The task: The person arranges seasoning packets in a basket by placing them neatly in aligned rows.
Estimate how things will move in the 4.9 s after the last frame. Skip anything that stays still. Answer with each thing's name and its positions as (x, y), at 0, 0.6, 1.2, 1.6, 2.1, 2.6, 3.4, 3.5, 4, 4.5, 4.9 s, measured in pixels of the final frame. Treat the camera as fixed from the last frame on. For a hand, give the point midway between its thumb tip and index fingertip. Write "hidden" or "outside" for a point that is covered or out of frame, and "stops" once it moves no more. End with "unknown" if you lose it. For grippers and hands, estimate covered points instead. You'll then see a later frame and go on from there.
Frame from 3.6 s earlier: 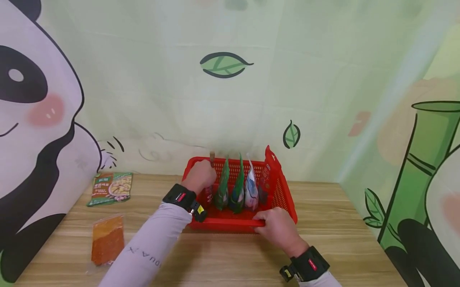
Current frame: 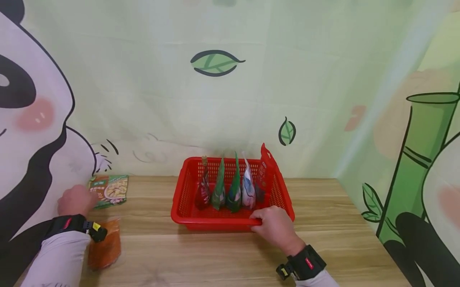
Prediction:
green and brown soup mix packet: (108, 191) (108, 191) (107, 190) (108, 191) (109, 192) (109, 193) (108, 195) (109, 194) (123, 183) (145, 180) (175, 187)
left hand: (97, 195) (100, 196) (103, 197) (105, 198) (105, 199) (107, 199) (108, 195) (109, 193) (126, 185) (147, 180) (172, 187)

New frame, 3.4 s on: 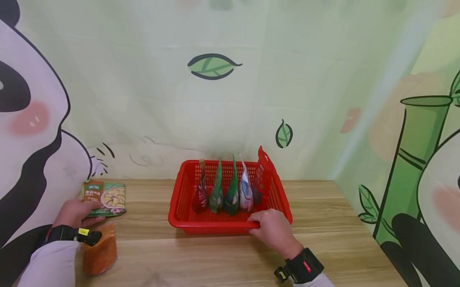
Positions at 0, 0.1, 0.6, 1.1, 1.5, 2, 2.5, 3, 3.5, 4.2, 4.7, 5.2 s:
green and brown soup mix packet: (104, 199) (105, 198) (119, 186) (142, 183) (173, 190) (201, 201) (220, 210) (221, 211) (228, 201) (227, 191) (214, 192) (209, 194)
left hand: (104, 199) (105, 197) (122, 188) (144, 184) (169, 190) (195, 201) (211, 210) (212, 210) (207, 200) (226, 199) (225, 198) (211, 193)
right hand: (243, 219) (243, 220) (243, 219) (242, 220) (238, 223) (239, 207) (226, 214) (223, 217) (225, 206) (222, 205) (209, 214) (209, 217)

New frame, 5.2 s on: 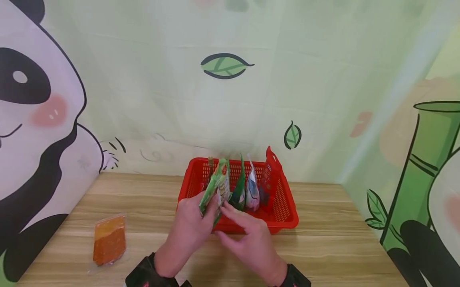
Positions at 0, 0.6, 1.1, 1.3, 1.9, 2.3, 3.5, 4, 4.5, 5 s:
green and brown soup mix packet: (218, 191) (201, 188) (193, 185) (189, 183) (185, 171) (194, 166) (199, 178) (200, 183) stops
left hand: (220, 191) (204, 187) (196, 183) (192, 181) (187, 168) (196, 166) (201, 174) (202, 178) (202, 180) (203, 188)
right hand: (217, 213) (247, 219) stops

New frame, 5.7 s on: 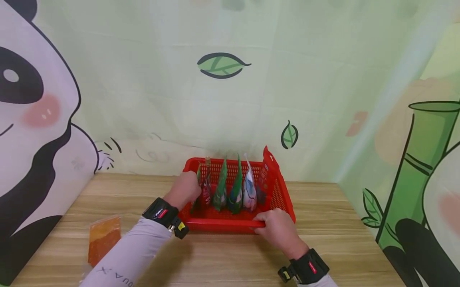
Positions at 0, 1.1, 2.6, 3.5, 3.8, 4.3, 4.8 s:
clear pouch of orange powder: (104, 241) (104, 241) (107, 241) (106, 242) (108, 244) (120, 244) (149, 239)
left hand: (199, 189) (165, 204) (119, 225) (115, 228) (117, 225) (130, 222) (155, 227)

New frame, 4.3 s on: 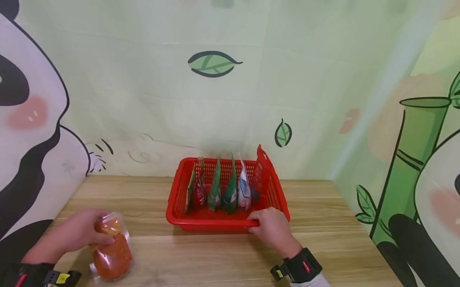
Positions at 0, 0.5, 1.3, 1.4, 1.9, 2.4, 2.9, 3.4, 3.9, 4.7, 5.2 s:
clear pouch of orange powder: (111, 248) (140, 242) (194, 237) (197, 236) (214, 232) (223, 217) (234, 203) (225, 201) (217, 197) (196, 188) (190, 185)
left hand: (123, 225) (148, 229) (194, 225) (199, 224) (215, 219) (219, 192) (229, 197) (235, 202) (220, 199) (199, 193) (193, 189)
right hand: (242, 218) (239, 219) (226, 216) (221, 219) (204, 229) (212, 216) (222, 207) (215, 216) (205, 218) (237, 213) (237, 222)

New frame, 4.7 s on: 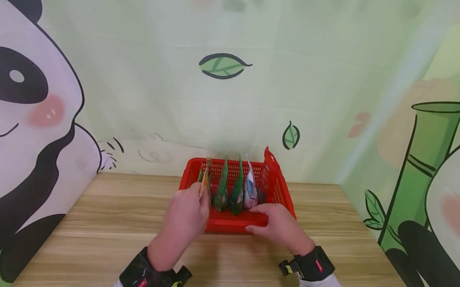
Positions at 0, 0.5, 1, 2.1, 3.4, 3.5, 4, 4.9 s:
clear pouch of orange powder: (205, 187) (199, 184) (192, 181) (186, 178) (190, 181) (190, 182) (192, 183) (194, 183)
left hand: (207, 193) (201, 189) (191, 180) (188, 165) (193, 169) (193, 170) (194, 171) (195, 175)

